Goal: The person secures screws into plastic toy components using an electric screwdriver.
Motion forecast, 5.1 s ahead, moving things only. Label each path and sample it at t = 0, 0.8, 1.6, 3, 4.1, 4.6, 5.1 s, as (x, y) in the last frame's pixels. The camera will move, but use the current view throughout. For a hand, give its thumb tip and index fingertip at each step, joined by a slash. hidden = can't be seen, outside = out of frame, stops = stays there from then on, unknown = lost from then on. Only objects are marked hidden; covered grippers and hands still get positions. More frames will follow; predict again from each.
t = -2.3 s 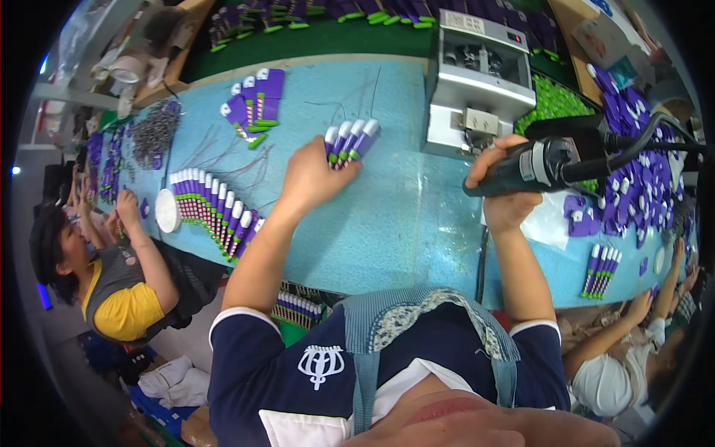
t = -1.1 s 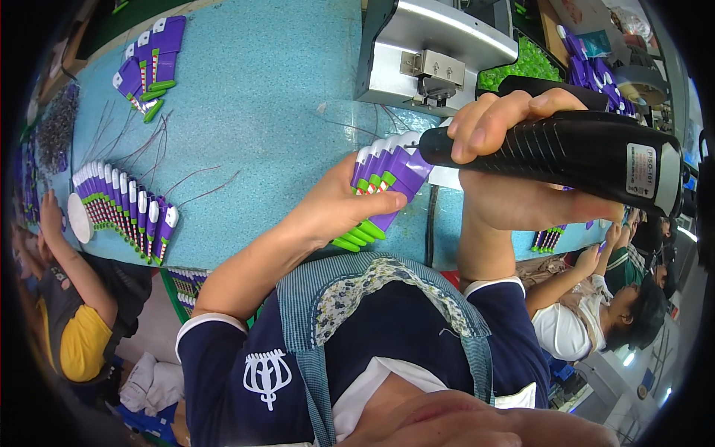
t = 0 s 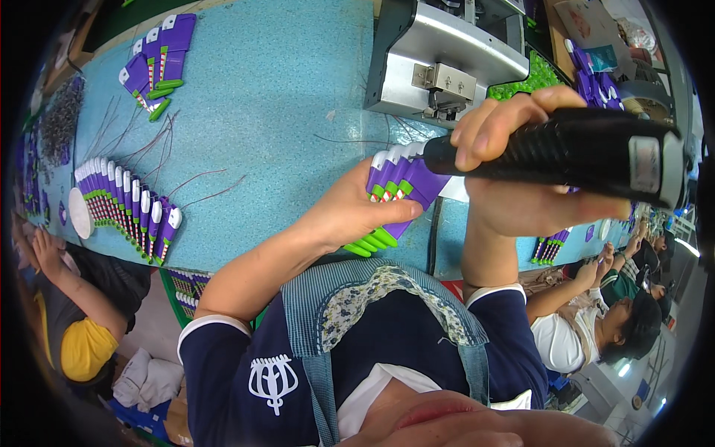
black electric screwdriver: (559, 151) (544, 164) (574, 115) (599, 151) (590, 121) (577, 146) (565, 134)
bunch of purple toy wings: (398, 196) (399, 200) (407, 197) (383, 179) (386, 184) (381, 185) (380, 182)
left hand: (423, 211)/(417, 178) (427, 217)/(424, 180) (431, 215)/(421, 179) (416, 202)/(394, 175) (415, 209)/(401, 181) (410, 210)/(400, 187) (410, 207)/(399, 181)
right hand: (625, 228)/(551, 91) (611, 239)/(530, 102) (639, 207)/(590, 65) (646, 255)/(631, 95) (647, 221)/(593, 50) (626, 241)/(548, 87) (619, 237)/(524, 83)

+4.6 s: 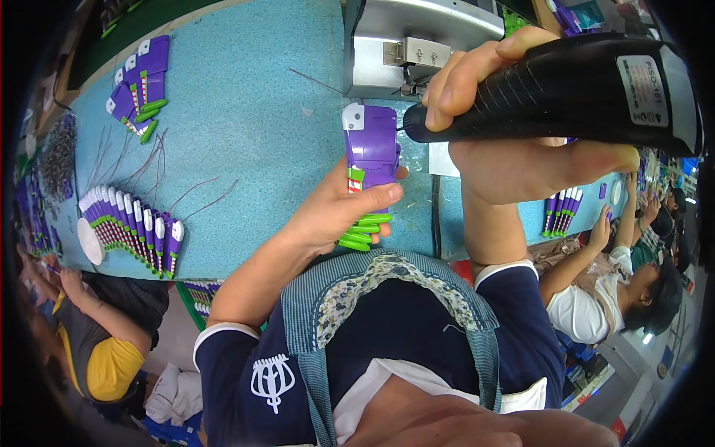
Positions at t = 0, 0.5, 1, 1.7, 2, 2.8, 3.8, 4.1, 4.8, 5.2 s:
black electric screwdriver: (559, 95) (542, 84) (555, 80) (547, 83) (558, 77) (529, 116) (500, 132) (495, 132) (509, 128) (488, 98)
bunch of purple toy wings: (370, 171) (369, 167) (363, 162) (368, 161) (359, 156) (363, 158) hidden (101, 12) hidden hidden
left hand: (402, 192)/(392, 170) (402, 189)/(390, 164) (395, 181)/(396, 163) (403, 183)/(395, 159) (394, 173)/(390, 153) (401, 182)/(390, 160) unknown
right hand: (634, 200)/(506, 32) (625, 196)/(479, 34) (639, 111)/(492, 17) (637, 196)/(497, 31) (653, 172)/outside (611, 188)/(478, 61) (547, 191)/(487, 86) (528, 212)/(481, 89) (550, 188)/(487, 84) (528, 138)/(457, 62)

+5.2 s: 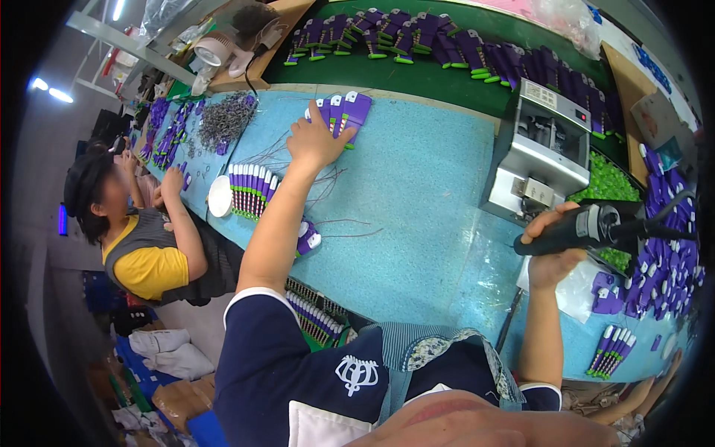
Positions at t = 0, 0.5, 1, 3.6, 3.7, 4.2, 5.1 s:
black electric screwdriver: (567, 230) (555, 234) (555, 235) (603, 232) (609, 231) (590, 236) (594, 235)
bunch of purple toy wings: (341, 117) (349, 105) (385, 141) (487, 272) (487, 273) (488, 278) (496, 276)
left hand: (355, 134)/(310, 107) (352, 123)/(322, 98) (391, 156)/(368, 143) (494, 286)/(496, 259) (495, 287)/(496, 259) (497, 289)/(497, 263) (503, 291)/(503, 264)
right hand: (583, 260)/(557, 202) (557, 267)/(540, 206) (557, 267)/(542, 206) (654, 297)/(598, 180) (661, 297)/(610, 172) (637, 292)/(578, 195) (644, 294)/(590, 186)

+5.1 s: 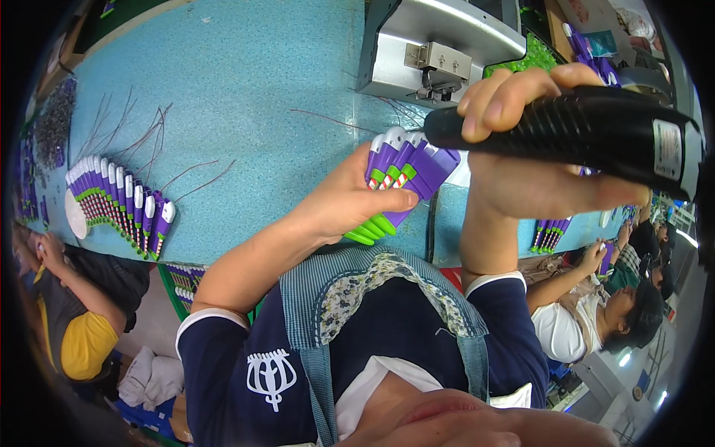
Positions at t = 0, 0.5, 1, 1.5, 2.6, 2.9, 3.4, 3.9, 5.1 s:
black electric screwdriver: (567, 131) (544, 133) (561, 125) (523, 146) (583, 132) (579, 148) (602, 93) (578, 123) (561, 121)
bunch of purple toy wings: (402, 179) (398, 182) (405, 180) (396, 188) (376, 166) (378, 173) (381, 158) (378, 160) (374, 158)
left hand: (419, 198)/(408, 159) (419, 203)/(408, 162) (420, 202)/(407, 157) (422, 212)/(416, 165) (406, 193)/(382, 157) (409, 198)/(385, 162) (409, 189)/(388, 151) (408, 191)/(386, 148) (404, 189)/(389, 155)
right hand: (635, 218)/(568, 59) (612, 210)/(524, 70) (630, 215)/(566, 61) (597, 218)/(498, 76) (639, 236)/(598, 66) (628, 242)/(575, 71) (662, 204)/(605, 14) (630, 222)/(555, 52) (621, 217)/(523, 45)

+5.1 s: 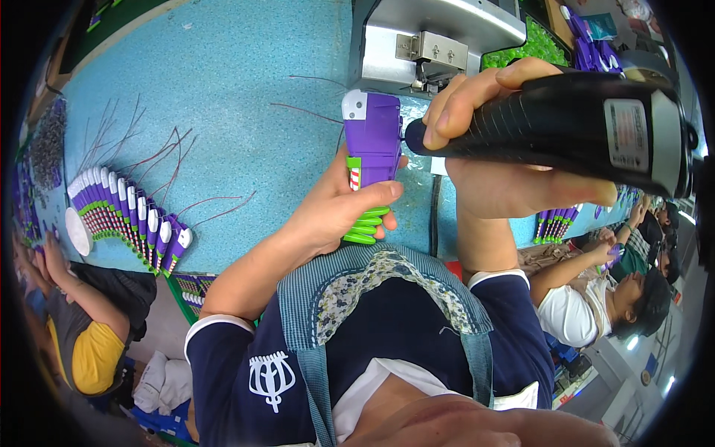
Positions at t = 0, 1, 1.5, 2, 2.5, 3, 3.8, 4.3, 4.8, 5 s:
black electric screwdriver: (553, 125) (578, 87) (542, 122) (549, 146) (498, 136) (501, 146) (505, 144) (505, 150) (495, 149) (494, 133)
bunch of purple toy wings: (371, 160) (362, 154) (362, 157) (354, 163) (95, 48) hidden hidden hidden hidden hidden
pair of purple toy wings: (161, 239) (161, 239) (161, 239) (161, 239) (161, 239) (161, 239) (161, 239) (161, 239) (161, 239) (160, 278)
left hand: (401, 190)/(386, 155) (398, 180)/(398, 157) (395, 184)/(382, 155) (382, 190)/(366, 154) (113, 45)/(101, 50) unknown
right hand: (615, 219)/(512, 49) (654, 207)/(575, 16) (606, 208)/(492, 54) (609, 232)/(519, 60) (539, 191)/(471, 87) (544, 201)/(487, 97) (531, 199)/(492, 103) (526, 209)/(482, 109) (536, 192)/(489, 89) (530, 170)/(483, 82)

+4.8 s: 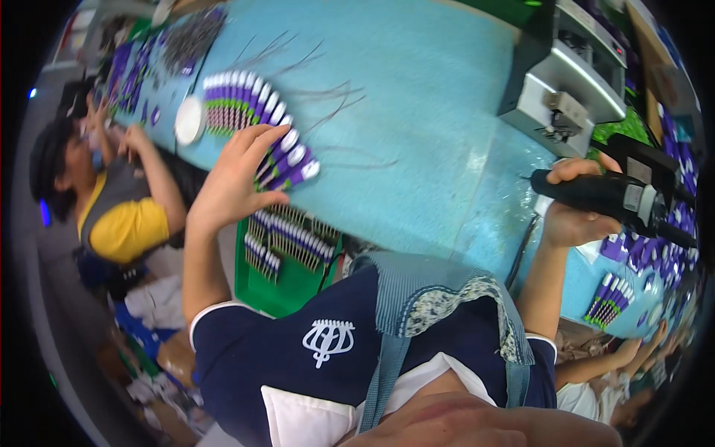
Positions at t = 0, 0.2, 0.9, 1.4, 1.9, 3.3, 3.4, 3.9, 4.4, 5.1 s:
black electric screwdriver: (594, 196) (596, 184) (593, 189) (597, 201) (598, 198) (632, 206) (627, 208) (656, 160) (631, 215) (657, 171)
pair of purple toy wings: (281, 160) (289, 158) (378, 147) (373, 172) (431, 186) (497, 199) (496, 200) (495, 193) (496, 192) (503, 203)
single purple toy wing: (295, 175) (295, 175) (405, 165) (405, 165) (405, 151) stops
left hand: (283, 198)/(288, 128) (297, 200)/(284, 148) (396, 153)/(359, 119) (389, 177)/(364, 134) (453, 199)/(457, 164) (525, 195)/(519, 172) (525, 196)/(519, 174) (525, 184)/(516, 174) (522, 195)/(517, 171) (529, 203)/(525, 177)
right hand: (618, 235)/(598, 148) (616, 217)/(595, 142) (604, 224)/(589, 149) (608, 241)/(592, 156) (563, 229)/(578, 150) (655, 296)/(634, 151) (651, 296)/(630, 155) (689, 251)/(657, 102) (659, 305)/(636, 157) (685, 258)/(657, 114)

